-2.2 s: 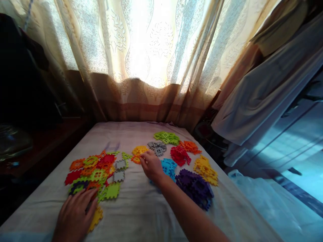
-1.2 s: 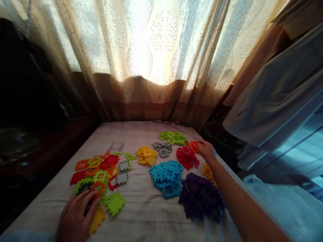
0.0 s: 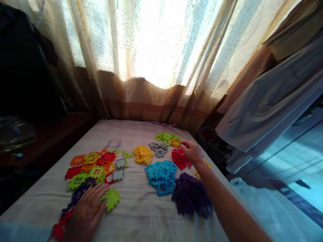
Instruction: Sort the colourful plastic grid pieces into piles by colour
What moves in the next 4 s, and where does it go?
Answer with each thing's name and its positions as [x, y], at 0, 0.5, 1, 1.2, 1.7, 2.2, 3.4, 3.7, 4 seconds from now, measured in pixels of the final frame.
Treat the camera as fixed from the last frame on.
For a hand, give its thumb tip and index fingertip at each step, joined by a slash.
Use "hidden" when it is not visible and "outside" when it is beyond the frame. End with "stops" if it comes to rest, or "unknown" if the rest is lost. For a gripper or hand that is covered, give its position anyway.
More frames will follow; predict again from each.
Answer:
orange ring piece: [176, 143] [193, 147] hidden hidden hidden hidden hidden hidden hidden
solid lime green square: [112, 198] [112, 198] [112, 198] [112, 198] [112, 198] [113, 202] [167, 137] hidden hidden
purple ring piece: [86, 186] [86, 186] [86, 186] [86, 186] [90, 186] [94, 185] [98, 183] stops
left hand: [104, 202]/[110, 187] [103, 201]/[108, 188] [105, 200]/[109, 188] [108, 199]/[111, 189] [93, 196]/[99, 187] [100, 195]/[97, 182] [92, 194]/[96, 185] stops
right hand: [181, 145]/[179, 145] [198, 145]/[197, 146] [196, 148]/[194, 148] [189, 149]/[186, 148] [134, 202]/[129, 199] [113, 215]/[115, 201] [165, 139]/[163, 139] [159, 146]/[157, 147] [162, 146]/[160, 146]

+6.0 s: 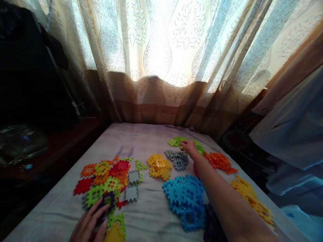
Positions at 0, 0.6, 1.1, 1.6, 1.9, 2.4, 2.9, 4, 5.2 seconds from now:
lime green triangle: [117, 219] [117, 219] [117, 219] [117, 219] [117, 219] [141, 225] [163, 193] hidden hidden
lime green window square: [113, 185] [113, 185] [113, 185] [113, 185] [113, 185] [113, 185] [113, 185] [113, 185] [123, 185]
right hand: [180, 144]/[178, 145] [146, 218]/[141, 214] outside outside outside/[141, 233] [150, 239]/[143, 237] [173, 199]/[170, 191] [180, 164]/[178, 161] [147, 213]/[145, 201]

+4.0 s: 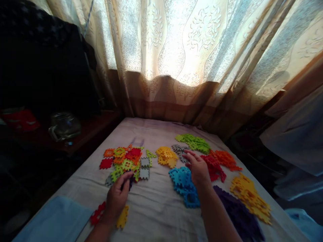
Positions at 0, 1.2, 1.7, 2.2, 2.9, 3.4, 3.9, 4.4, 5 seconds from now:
solid yellow square: [122, 216] [122, 216] [122, 216] [122, 216] [122, 216] [122, 216] [119, 218] [127, 196] [124, 196]
lime green window square: [128, 165] [137, 165] [180, 156] hidden hidden hidden hidden hidden hidden
yellow ring piece: [120, 153] [120, 153] [120, 153] [120, 153] [120, 153] [120, 153] [120, 153] [120, 153] [128, 163]
purple ring piece: [127, 179] [127, 179] [127, 179] [127, 179] [127, 179] [127, 179] [127, 179] [134, 178] [134, 179]
left hand: [129, 180]/[131, 174] [132, 167]/[131, 167] [149, 187]/[151, 175] [147, 184]/[150, 177] [136, 170]/[139, 166] [123, 156]/[120, 151] [118, 225]/[123, 182] [129, 182]/[127, 170] [118, 175]/[121, 169]
right hand: [185, 153]/[183, 152] [156, 186]/[154, 180] [185, 158]/[183, 157] unknown

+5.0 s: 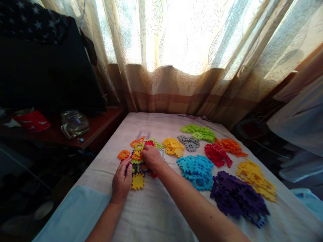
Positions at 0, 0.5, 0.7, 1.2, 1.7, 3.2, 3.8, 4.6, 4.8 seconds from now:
yellow ring piece: [137, 155] [167, 141] [170, 142] hidden hidden hidden hidden hidden hidden
solid grey square: [159, 152] [159, 152] [159, 152] [160, 154] [156, 158] hidden hidden hidden hidden
solid grey square: [163, 164] [163, 164] [163, 164] [163, 164] [163, 164] [163, 164] [163, 164] [172, 154] [186, 135]
purple ring piece: [144, 168] [144, 168] [144, 168] [144, 168] [141, 177] stops
right hand: [142, 155]/[141, 155] [169, 142]/[168, 139] [179, 140]/[178, 138] [163, 155]/[159, 152] [155, 165]/[154, 166] unknown

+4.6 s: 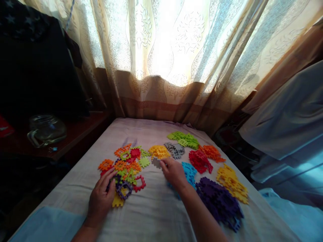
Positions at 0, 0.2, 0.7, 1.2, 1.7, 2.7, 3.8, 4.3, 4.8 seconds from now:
solid grey square: [157, 163] [172, 143] [177, 151] hidden hidden hidden hidden hidden hidden
lime green window square: [129, 176] [129, 176] [129, 176] [129, 176] [130, 177] [183, 141] hidden hidden hidden
right hand: [162, 162]/[159, 164] [177, 145]/[174, 145] [182, 147]/[180, 149] [166, 156]/[163, 157] [133, 186]/[135, 184] [186, 138]/[186, 138] [147, 168]/[144, 165] [145, 170]/[145, 163] [145, 170]/[149, 162]

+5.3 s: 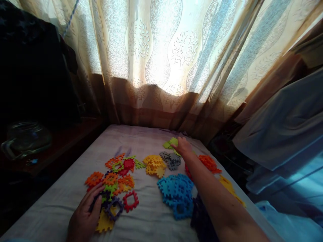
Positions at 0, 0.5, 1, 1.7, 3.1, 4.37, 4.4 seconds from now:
lime green triangle: [139, 164] [139, 164] [137, 165] [168, 144] hidden hidden hidden
right hand: [172, 145]/[177, 142] [157, 161]/[155, 161] [136, 169]/[138, 166] [168, 145]/[168, 142] [139, 156]/[139, 156] [119, 170]/[118, 169] [119, 170]/[118, 170]

